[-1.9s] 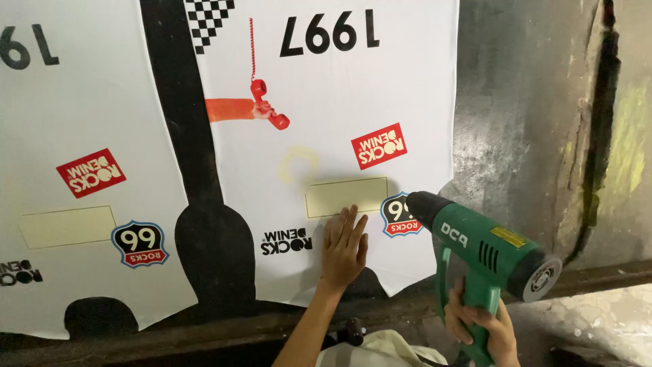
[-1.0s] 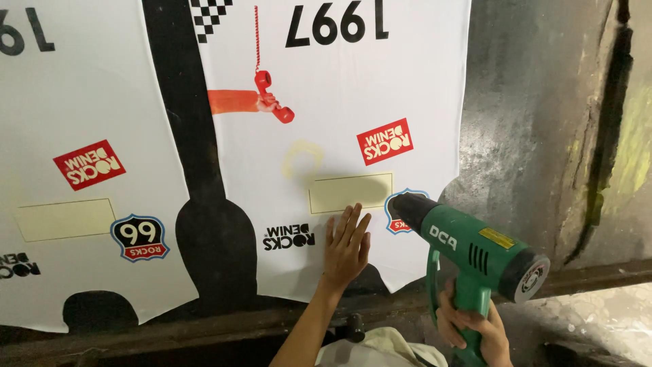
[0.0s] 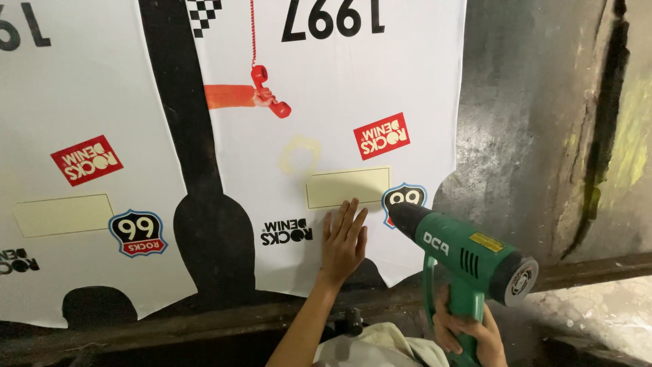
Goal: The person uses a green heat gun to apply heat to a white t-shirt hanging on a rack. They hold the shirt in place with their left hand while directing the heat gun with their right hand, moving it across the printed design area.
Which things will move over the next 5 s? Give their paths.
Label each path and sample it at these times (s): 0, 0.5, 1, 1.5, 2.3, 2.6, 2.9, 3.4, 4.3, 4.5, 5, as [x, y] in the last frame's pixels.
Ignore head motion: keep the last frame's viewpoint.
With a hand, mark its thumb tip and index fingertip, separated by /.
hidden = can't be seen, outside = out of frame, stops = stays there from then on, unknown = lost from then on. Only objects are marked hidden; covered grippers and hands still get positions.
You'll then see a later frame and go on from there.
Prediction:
green heat gun: [467, 256] [467, 264] [466, 270] [470, 276] [484, 278] [490, 277] [495, 276] [499, 269] [504, 248] [503, 244] [494, 234]
right hand: [456, 315]/[440, 301] [460, 321]/[442, 300] [459, 330]/[442, 314] [456, 338]/[447, 324] [462, 336]/[459, 331] [487, 336]/[463, 317] [472, 333]/[466, 312] [485, 325]/[469, 305] [486, 306]/[470, 287] [479, 301]/[471, 285] [475, 294]/[463, 276]

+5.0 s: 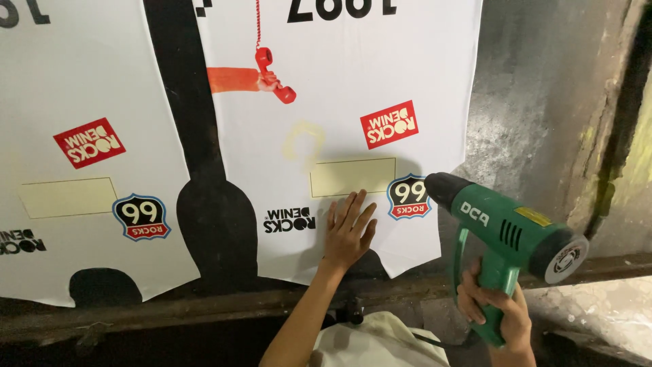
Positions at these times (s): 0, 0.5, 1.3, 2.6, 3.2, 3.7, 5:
green heat gun: [505, 229] [507, 229] [521, 265] [493, 226] [472, 242] [477, 265] [480, 238]
left hand: [374, 218]/[375, 205] [374, 218]/[375, 205] [376, 218]/[376, 205] [371, 218]/[372, 205] [367, 218]/[370, 207] [369, 217]/[374, 209] [377, 237]/[377, 220]
right hand: [483, 290]/[471, 271] [479, 288]/[471, 267] [505, 322]/[486, 295] [470, 286]/[459, 270] [456, 301]/[445, 282] [459, 328]/[453, 311] [477, 304]/[460, 285]

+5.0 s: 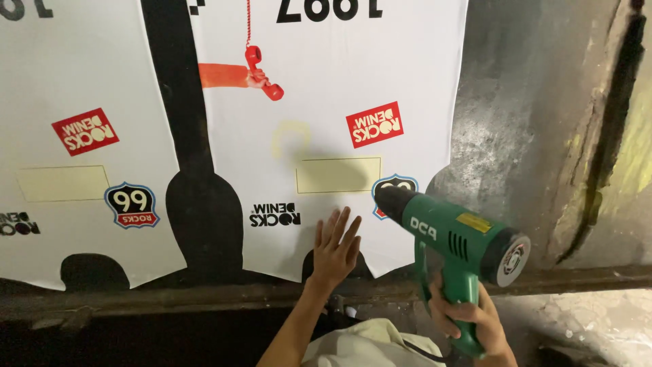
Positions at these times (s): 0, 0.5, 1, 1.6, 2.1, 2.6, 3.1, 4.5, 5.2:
green heat gun: [455, 239] [485, 267] [341, 281] [150, 281] [114, 228] [83, 233] [72, 250] [90, 236] [94, 253]
left hand: [360, 236]/[360, 218] [318, 254]/[318, 241] [225, 290]/[227, 303] [70, 295]/[67, 299] [81, 268]/[79, 265] outside outside stops
right hand: [449, 303]/[435, 284] [469, 336]/[464, 308] [324, 347]/[318, 323] [127, 347]/[133, 332] [88, 290]/[97, 276] [52, 293]/[61, 277] [39, 309]/[45, 290] [67, 294]/[68, 278] [63, 315]/[69, 297]

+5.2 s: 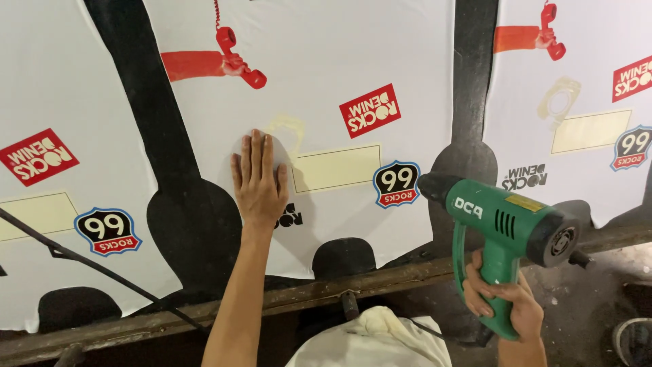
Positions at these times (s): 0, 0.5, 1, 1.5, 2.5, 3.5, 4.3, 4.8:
green heat gun: [502, 218] [506, 231] [499, 243] [485, 249] [460, 246] [461, 224] [485, 202] [509, 205]
right hand: [490, 280]/[472, 265] [493, 285]/[475, 274] [494, 299]/[474, 284] [485, 302]/[461, 295] [462, 303]/[443, 292] [460, 282]/[438, 270] [475, 262]/[453, 245] [496, 266]/[478, 252]

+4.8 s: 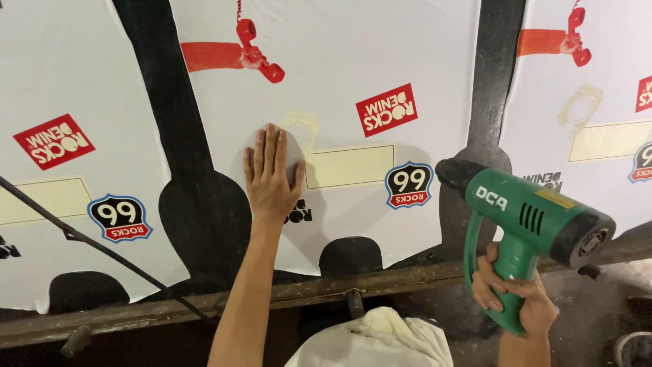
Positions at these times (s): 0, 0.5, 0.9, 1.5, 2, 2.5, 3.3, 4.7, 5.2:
green heat gun: [525, 212] [521, 241] [500, 253] [478, 245] [492, 215] [516, 226] [501, 256] [159, 353] [105, 301]
black power cable: [84, 238] [84, 238] [84, 238] [84, 238] [84, 238] [84, 238] [84, 238] outside outside
left hand: [303, 159]/[281, 132] [303, 160]/[283, 132] [304, 158]/[283, 131] [298, 159]/[281, 132] [295, 159]/[279, 133] [294, 159]/[279, 133] [295, 158]/[279, 130] outside outside
right hand: [508, 273]/[490, 258] [509, 298]/[489, 281] [496, 313]/[474, 299] [477, 306]/[452, 290] [469, 286]/[455, 267] [491, 286]/[474, 267] [485, 323]/[468, 294] outside outside/[88, 344]

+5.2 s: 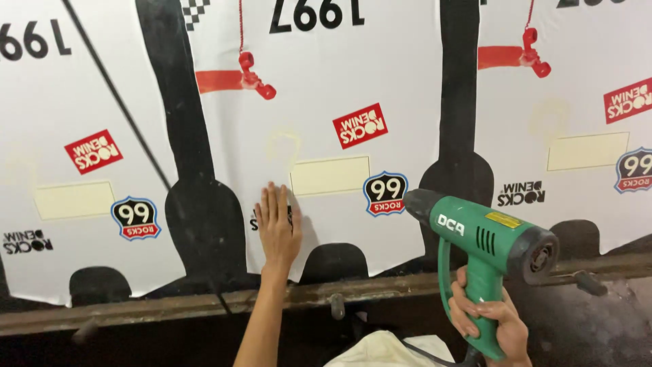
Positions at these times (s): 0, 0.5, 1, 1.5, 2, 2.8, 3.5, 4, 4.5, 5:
green heat gun: [484, 236] [453, 203] [435, 210] [436, 207] [427, 213] [430, 241] [441, 247] [454, 247] [471, 246] [473, 235]
left hand: [295, 208]/[281, 186] [290, 199]/[278, 178] [285, 204]/[266, 179] stops
right hand: [478, 294]/[460, 278] [443, 261]/[427, 248] [423, 269]/[410, 255] [423, 267]/[409, 253] [415, 272]/[402, 259] [423, 297]/[408, 285] [434, 304]/[419, 292] [444, 305]/[431, 289] [463, 300]/[447, 283] [462, 291]/[446, 274]

